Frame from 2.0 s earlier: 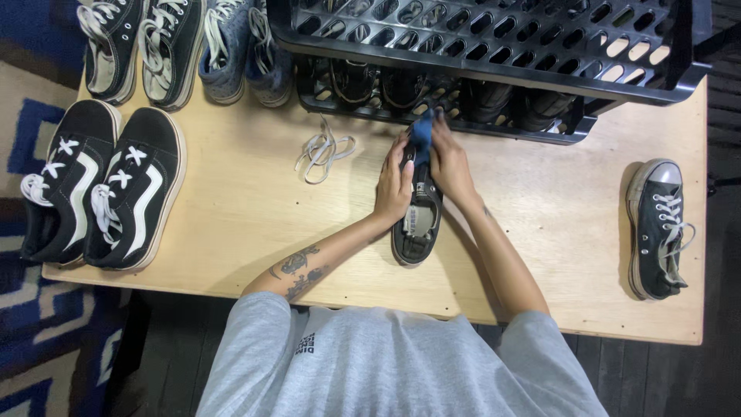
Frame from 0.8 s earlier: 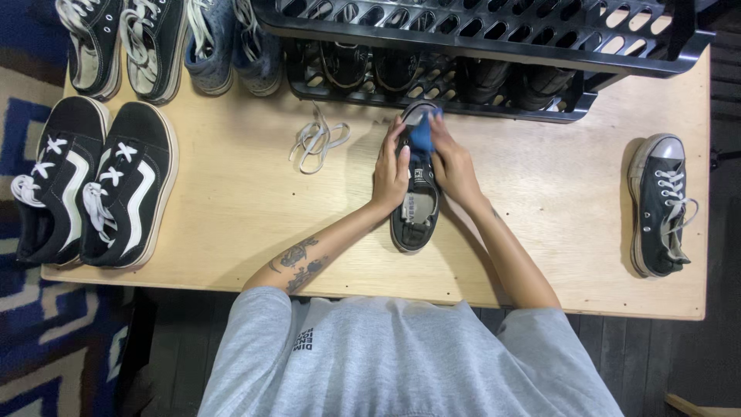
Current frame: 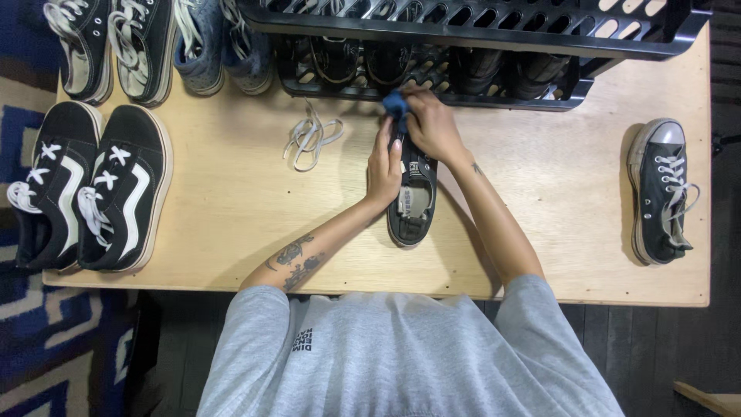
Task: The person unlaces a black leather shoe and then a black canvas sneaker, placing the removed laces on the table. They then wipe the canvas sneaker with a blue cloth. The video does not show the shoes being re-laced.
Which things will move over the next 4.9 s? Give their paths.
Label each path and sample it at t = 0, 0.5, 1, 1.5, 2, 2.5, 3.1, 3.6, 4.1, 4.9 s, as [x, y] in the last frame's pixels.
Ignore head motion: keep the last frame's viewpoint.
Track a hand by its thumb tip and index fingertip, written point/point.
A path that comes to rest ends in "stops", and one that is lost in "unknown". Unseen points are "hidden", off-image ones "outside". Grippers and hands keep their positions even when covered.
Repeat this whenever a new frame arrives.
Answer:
blue cloth: [396, 108] [434, 131] [449, 152] [399, 111] [395, 162] [417, 106] [403, 135] [398, 149] [422, 109] [430, 120]
left hand: [397, 142]/[389, 118] [399, 146]/[383, 115] [411, 160]/[399, 121] [402, 122]/[394, 94] [403, 177]/[404, 147] [416, 118]/[407, 86] [410, 148]/[398, 114] [412, 166]/[409, 131] [435, 118]/[446, 90] [435, 132]/[446, 112]
right hand: [412, 119]/[406, 102] [440, 142]/[434, 135] [449, 164]/[454, 150] [420, 148]/[427, 117] [419, 150]/[435, 116] [418, 148]/[436, 114] [422, 147]/[436, 113] [419, 150]/[437, 115] [417, 149]/[450, 117] [415, 161]/[455, 119]

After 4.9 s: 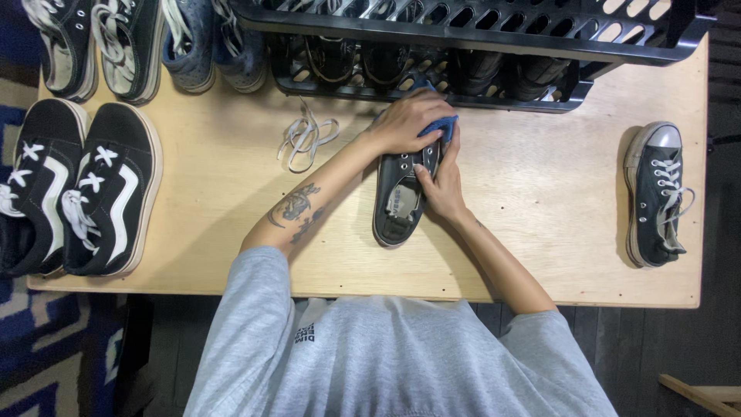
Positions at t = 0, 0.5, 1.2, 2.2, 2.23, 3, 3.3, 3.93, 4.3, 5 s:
unlaced black canvas sneaker with white toe cap: [405, 169] [411, 160] [420, 149] [418, 148] [418, 148] [434, 143] [434, 143] [435, 145] [434, 151] [442, 146]
blue cloth: [433, 119] [391, 115] [400, 130] [394, 125] [391, 125] [427, 166] [416, 146] [395, 124] [442, 128] [447, 136]
left hand: [438, 132]/[451, 112] [402, 120]/[384, 103] [421, 147]/[413, 113] [395, 129]/[395, 111] [389, 128]/[389, 111] [419, 165]/[422, 151] [409, 155]/[414, 148] [387, 175]/[366, 114] [388, 178]/[378, 116] [389, 158]/[396, 134]
right hand: [416, 161]/[459, 120] [426, 196]/[448, 140] [469, 137]/[468, 126] [469, 136]/[467, 127] [469, 136]/[467, 128] [443, 157]/[444, 138] [421, 170]/[424, 140] [379, 144]/[379, 111] [454, 142]/[443, 125] [454, 149]/[450, 134]

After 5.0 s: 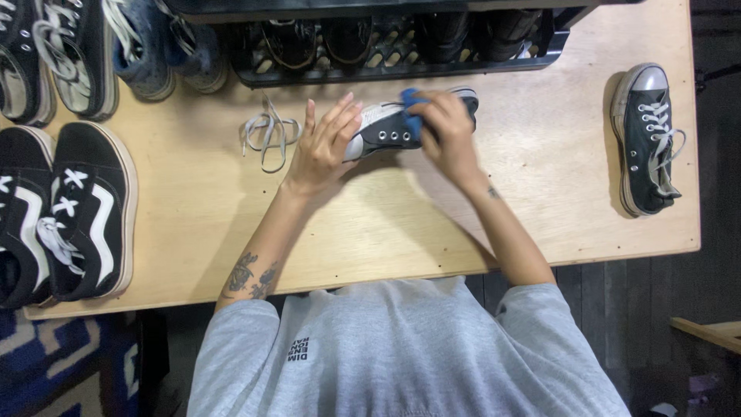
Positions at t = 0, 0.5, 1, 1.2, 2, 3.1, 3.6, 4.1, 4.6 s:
unlaced black canvas sneaker with white toe cap: [403, 125] [417, 127] [421, 127] [418, 128] [419, 125] [418, 120] [407, 117] [407, 118] [408, 108]
blue cloth: [413, 112] [403, 122] [470, 105] [440, 94] [435, 107] [482, 95] [471, 118] [460, 103] [406, 130]
left hand: [361, 143]/[362, 117] [371, 142]/[379, 125] [384, 165]/[371, 119] [391, 167]/[371, 114] [381, 166]/[371, 113] [385, 165]/[363, 106] [387, 167]/[358, 114] [380, 165]/[356, 121] [372, 154]/[351, 131]
right hand: [423, 124]/[416, 110] [414, 141]/[402, 120] [463, 105]/[461, 98] [440, 104]/[433, 93] [443, 121]/[432, 108] [490, 98]/[479, 83] [474, 122]/[466, 100] [450, 124]/[443, 105] [411, 145]/[405, 131]

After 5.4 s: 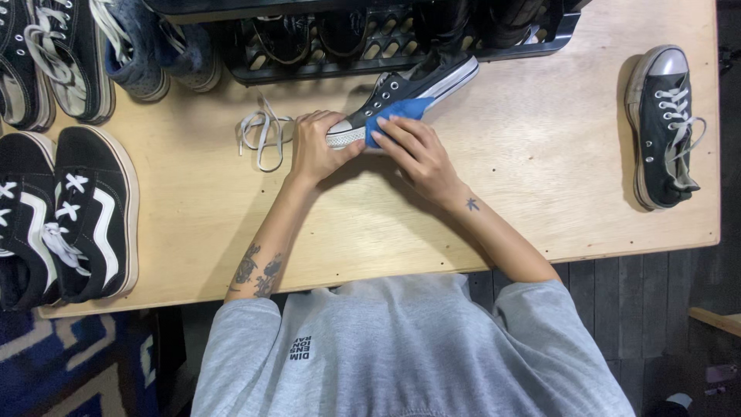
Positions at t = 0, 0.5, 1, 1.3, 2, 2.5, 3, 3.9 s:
unlaced black canvas sneaker with white toe cap: [404, 100] [401, 99] [404, 107] [403, 115] [407, 120] [404, 131] [402, 134] [382, 161]
blue cloth: [395, 118] [479, 67] [386, 126] [459, 87] [471, 87] [472, 109] [481, 119] [388, 122]
left hand: [368, 146]/[345, 124] [366, 152]/[345, 127] [370, 158]/[349, 124] [374, 162]/[345, 127] [375, 176]/[349, 128] [365, 185]/[353, 119] [354, 172]/[338, 104] [374, 137]/[357, 101]
right hand: [390, 149]/[381, 131] [488, 77]/[482, 53] [390, 147]/[371, 135] [454, 107]/[446, 89] [483, 105]/[471, 88] [481, 103]/[473, 87] [476, 119]/[467, 109] [396, 130]/[382, 120]

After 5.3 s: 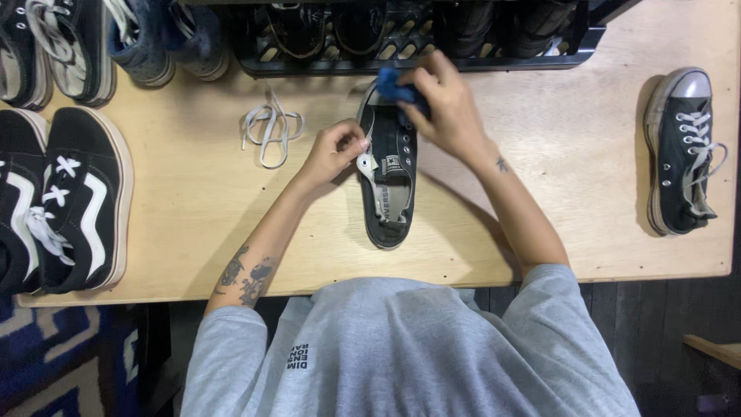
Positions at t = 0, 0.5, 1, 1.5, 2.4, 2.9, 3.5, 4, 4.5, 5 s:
blue cloth: [397, 89] [352, 120] [404, 145] [382, 97] [393, 100] [391, 90] [396, 104] [409, 98] [363, 133] [425, 101]
left hand: [370, 142]/[361, 143] [360, 104]/[358, 92] [410, 161]/[418, 141] [388, 106]/[399, 86] [394, 113]/[406, 93] [386, 94]/[400, 81] [401, 115]/[414, 91] [412, 100]/[420, 81] [362, 132]/[357, 127] [414, 103]/[412, 84]
right hand: [406, 101]/[404, 83] [385, 157]/[398, 124] [428, 150]/[426, 146] [424, 147]/[427, 144] unknown

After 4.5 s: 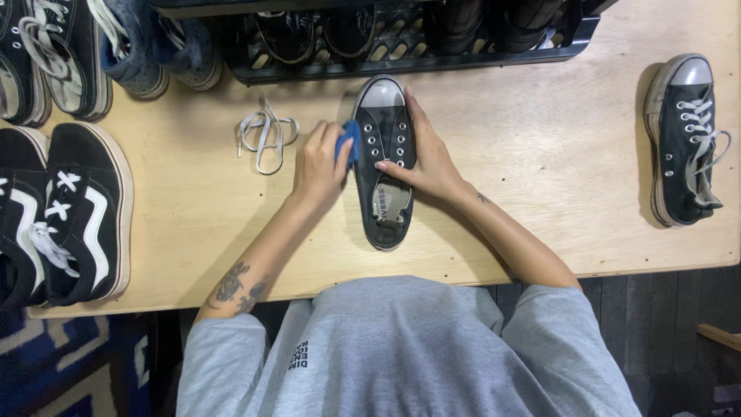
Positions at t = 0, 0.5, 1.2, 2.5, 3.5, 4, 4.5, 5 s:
blue cloth: [348, 142] [404, 107] [402, 132] [409, 96] [394, 52] [425, 173] [391, 125] [379, 100]
left hand: [348, 141]/[342, 137] [391, 109]/[389, 91] [376, 117]/[358, 78] [250, 326]/[264, 316] [369, 104]/[369, 84] [375, 111]/[363, 70] [364, 112]/[352, 64] [366, 114]/[360, 66]
right hand: [377, 168]/[412, 91] [394, 132]/[401, 94] [417, 151]/[404, 135] [423, 97]/[420, 79] [408, 69]/[406, 50] [434, 170]/[421, 155] [417, 137]/[390, 127] [396, 106]/[380, 101]

